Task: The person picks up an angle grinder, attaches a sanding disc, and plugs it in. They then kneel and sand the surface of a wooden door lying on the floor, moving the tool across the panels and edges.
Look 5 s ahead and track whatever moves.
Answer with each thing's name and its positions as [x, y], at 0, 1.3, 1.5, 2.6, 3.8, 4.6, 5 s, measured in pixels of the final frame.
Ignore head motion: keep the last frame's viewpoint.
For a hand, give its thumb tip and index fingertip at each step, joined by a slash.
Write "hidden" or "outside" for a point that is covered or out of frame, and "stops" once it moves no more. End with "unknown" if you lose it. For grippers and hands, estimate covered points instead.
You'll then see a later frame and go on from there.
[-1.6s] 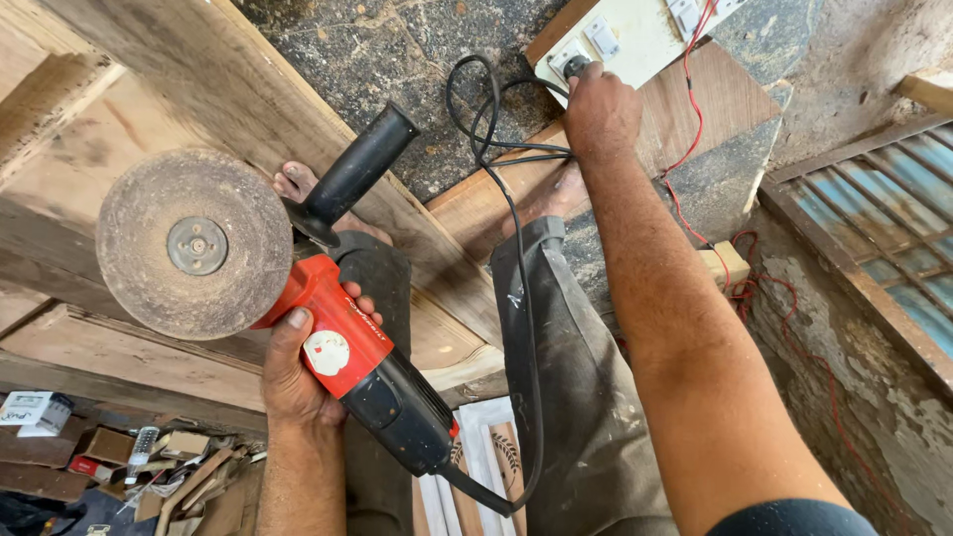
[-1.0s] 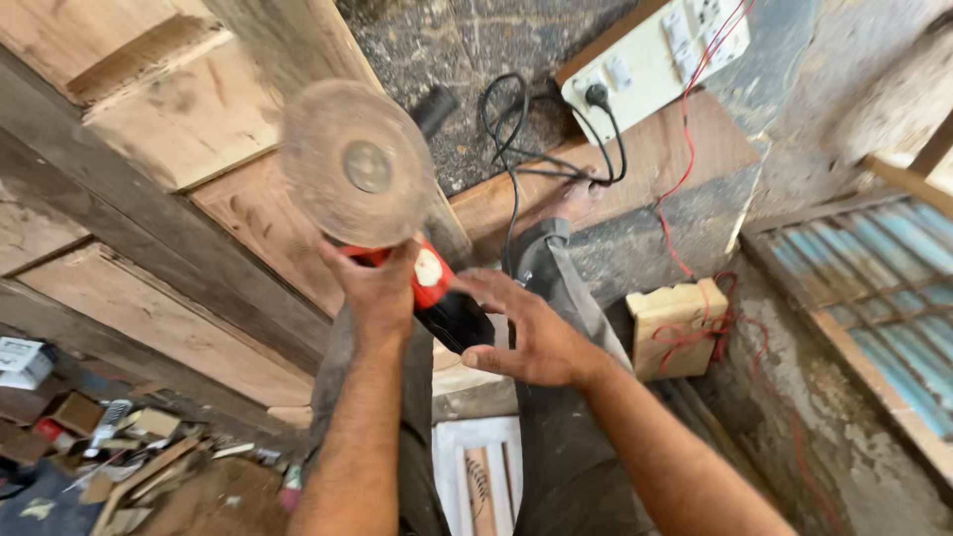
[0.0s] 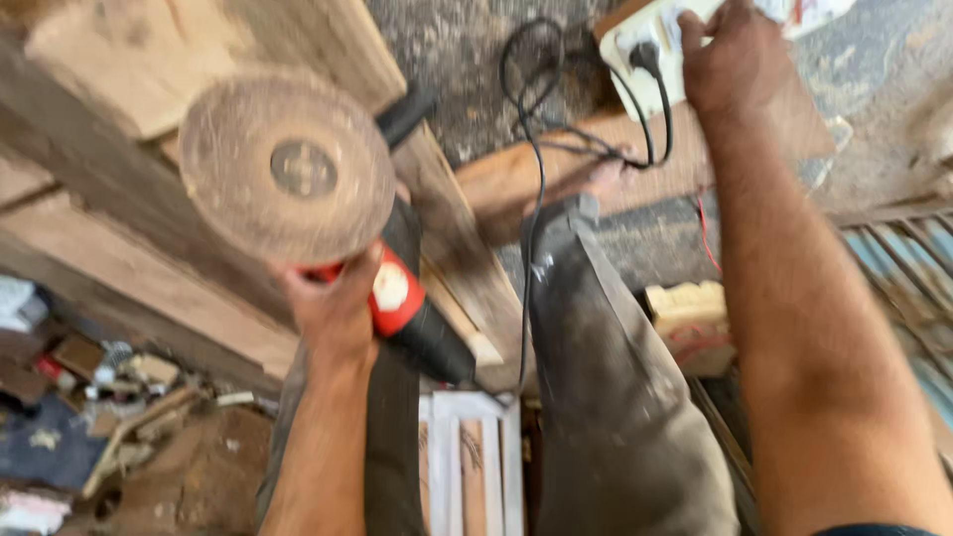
red and black angle grinder with sanding disc: [354, 261] [591, 424] [547, 422] [434, 242] [334, 233] [447, 295] [440, 232]
left hand: [380, 251]/[302, 219] [578, 459]/[568, 447] [540, 453]/[532, 443] [447, 264]/[449, 260] [355, 246]/[359, 242] [473, 298]/[474, 300] [455, 254]/[462, 249]
right hand: [659, 22]/[685, 31] [804, 455]/[674, 427] [700, 430]/[602, 416] [468, 252]/[421, 228] [371, 240]/[316, 221] [463, 303]/[424, 296] [477, 235]/[422, 207]

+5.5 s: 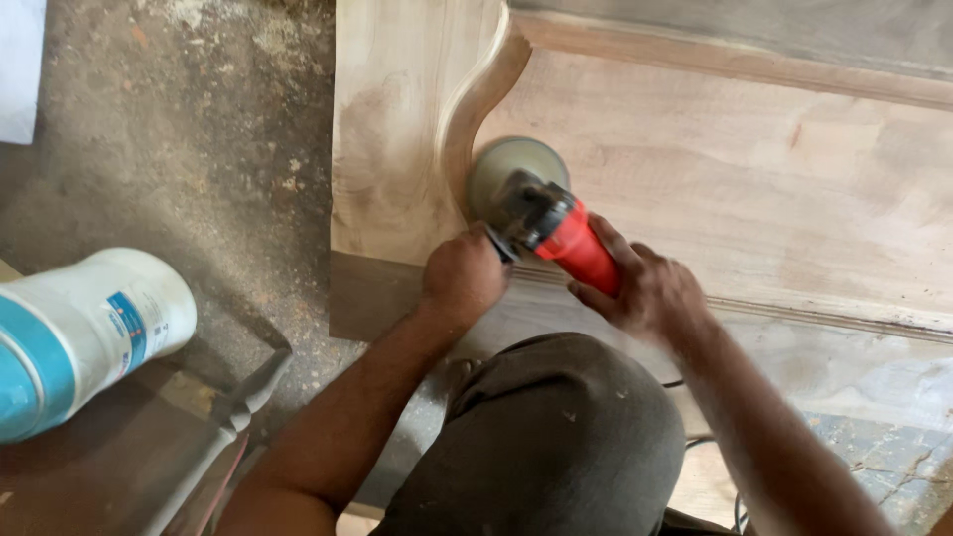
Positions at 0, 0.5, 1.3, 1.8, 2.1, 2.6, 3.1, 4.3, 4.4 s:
red and black angle grinder with sanding disc: [563, 234] [597, 125] [632, 128] [546, 202] [557, 255] [644, 341] [783, 312] outside outside
left hand: [506, 262]/[484, 247] [530, 162]/[518, 170] [551, 144]/[547, 149] [493, 244]/[466, 228] [505, 291]/[477, 268] [584, 310]/[572, 297] [734, 254]/[725, 251] unknown
right hand: [574, 293]/[600, 216] [610, 192]/[641, 99] [637, 204]/[687, 118] [561, 264]/[575, 176] [572, 313]/[588, 235] [631, 378]/[691, 331] [731, 343]/[807, 322] outside outside

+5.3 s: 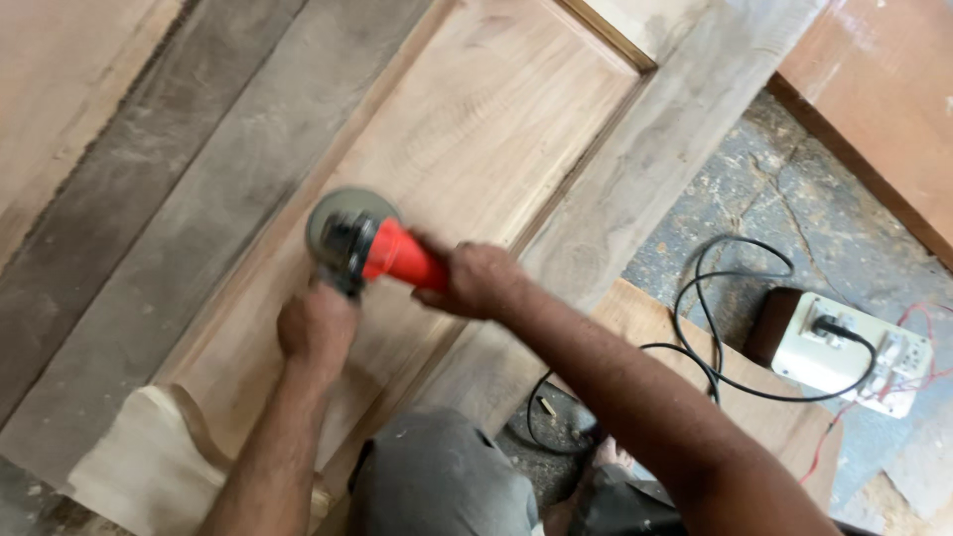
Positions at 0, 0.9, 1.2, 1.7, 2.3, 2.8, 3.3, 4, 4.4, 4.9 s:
red and black angle grinder with sanding disc: [384, 250] [595, 49] [606, 135] [488, 305] [388, 381] [593, 161] [606, 124] [394, 313] [619, 131] [574, 28]
left hand: [352, 278]/[337, 290] [534, 69]/[521, 66] [532, 147]/[529, 151] [436, 339]/[427, 341] [374, 430]/[357, 431] [518, 165]/[518, 167] unknown
right hand: [420, 296]/[421, 222] [602, 110]/[618, 44] [612, 191]/[633, 123] [507, 355]/[505, 275] [425, 422]/[404, 348] [593, 219]/[623, 154] [604, 175]/[630, 117] [428, 360]/[435, 285] [615, 191]/[646, 130] [577, 79]/[604, 23]

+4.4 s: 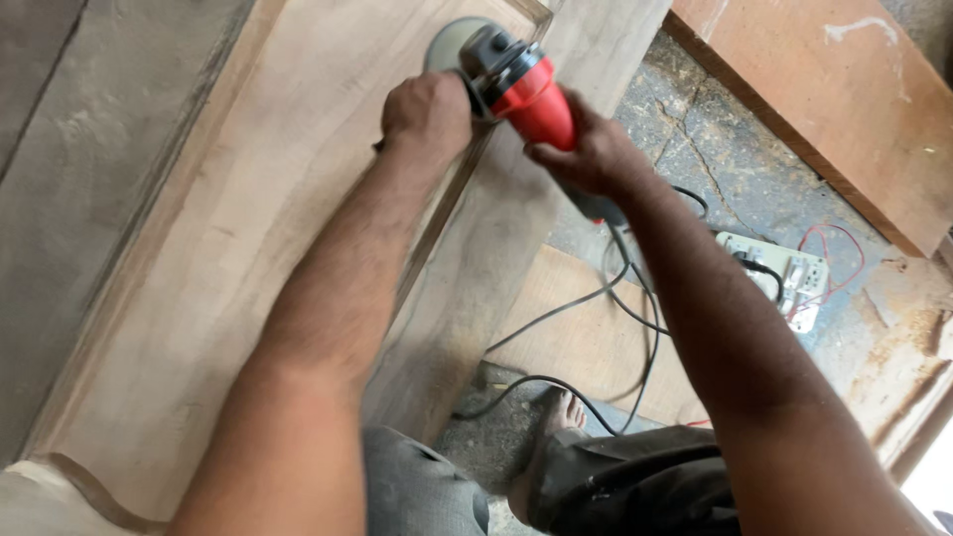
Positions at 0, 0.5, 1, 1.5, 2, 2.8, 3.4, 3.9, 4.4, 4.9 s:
red and black angle grinder with sanding disc: [526, 91] outside [344, 91] [186, 341] [460, 82] [367, 320] [525, 80] outside hidden outside
left hand: [452, 109]/[450, 103] outside [293, 149]/[279, 140] [203, 390]/[184, 398] [391, 121]/[377, 109] [407, 277]/[392, 281] [457, 135]/[444, 136] unknown
right hand: [529, 156]/[552, 87] [473, 37]/outside [374, 156]/[378, 72] [263, 369]/[217, 296] [471, 154]/[488, 78] [319, 350]/[306, 277] [549, 146]/[552, 63] outside unknown

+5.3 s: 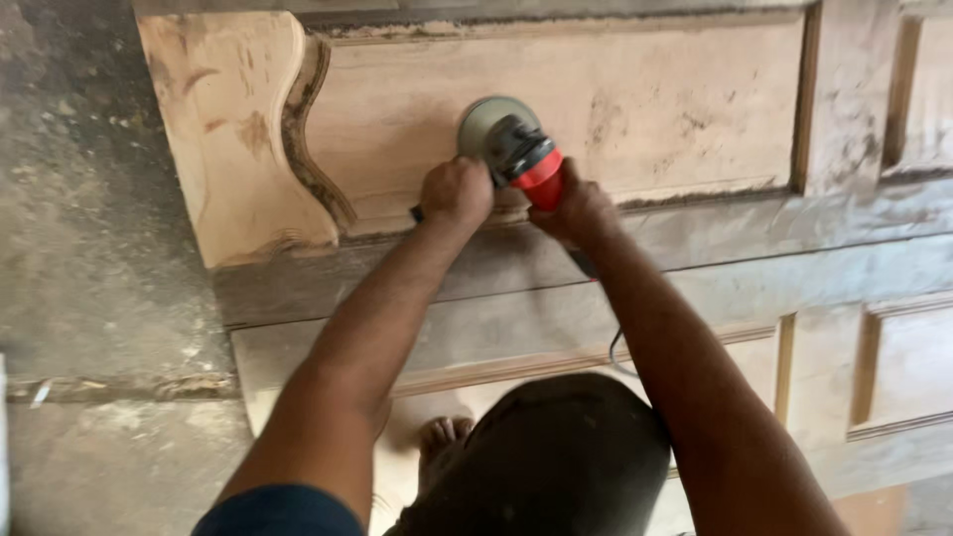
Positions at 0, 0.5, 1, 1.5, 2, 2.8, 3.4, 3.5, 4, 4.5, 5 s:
red and black angle grinder with sanding disc: [536, 171] [444, 175] [401, 65] [585, 126] [351, 131] [602, 182] [431, 218] [487, 218] [720, 209] [520, 174] [531, 153]
left hand: [478, 163]/[474, 177] [397, 206]/[393, 209] [353, 88]/[354, 86] [529, 123]/[529, 126] [326, 173]/[314, 182] [549, 184]/[544, 189] [383, 226]/[369, 225] [435, 216]/[424, 214] [685, 172]/[678, 176] [459, 176]/[453, 181] [483, 153]/[468, 151]
right hand: [529, 206]/[556, 165] [454, 222]/[466, 167] [417, 122]/[424, 48] [570, 169]/[601, 116] [379, 175]/[377, 116] [582, 218]/[608, 169] [428, 250]/[470, 204] [478, 247]/[522, 205] [695, 228]/[728, 212] [506, 195]/[553, 152] [533, 182]/[567, 154]

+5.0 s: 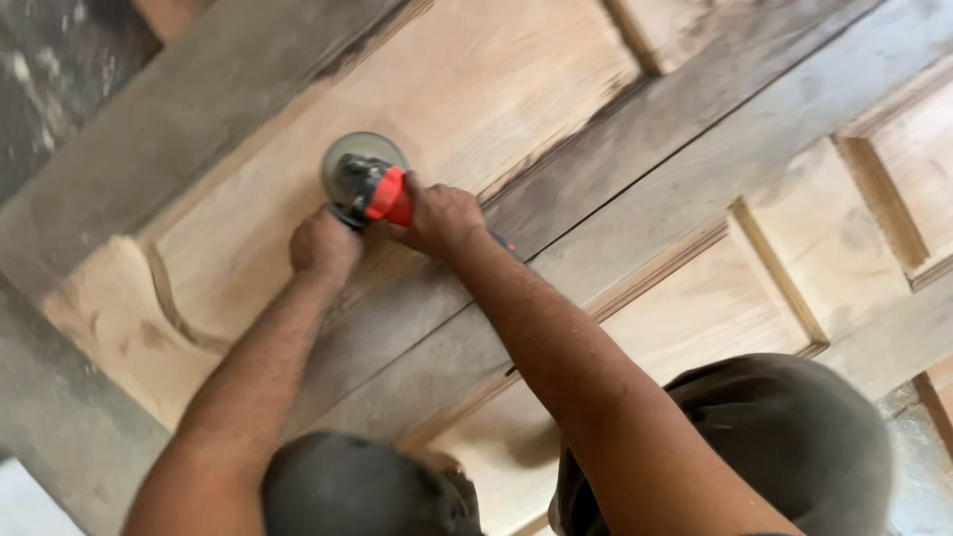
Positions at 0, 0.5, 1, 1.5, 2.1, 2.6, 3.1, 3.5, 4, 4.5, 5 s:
red and black angle grinder with sanding disc: [387, 194] [651, 109] outside [399, 115] [265, 219] [511, 39] [655, 85] [445, 139] [245, 232] [308, 185] [489, 47]
left hand: [352, 217]/[343, 221] [587, 113]/[581, 108] [497, 0]/outside [369, 139]/[356, 147] [269, 257]/[260, 269] [448, 52]/[451, 64] [589, 74]/[586, 87] [395, 166]/[392, 168] [247, 271]/[239, 281] [298, 232]/[291, 239] [427, 71]/[431, 79]
right hand: [384, 229]/[413, 177] [631, 140]/[672, 95] [542, 4]/outside [397, 141]/[428, 94] [262, 247]/[264, 180] [503, 77]/[543, 32] [632, 117]/[672, 84] [443, 168]/[472, 119] [235, 260]/[236, 203] [299, 218]/[306, 160] [484, 86]/[514, 40]

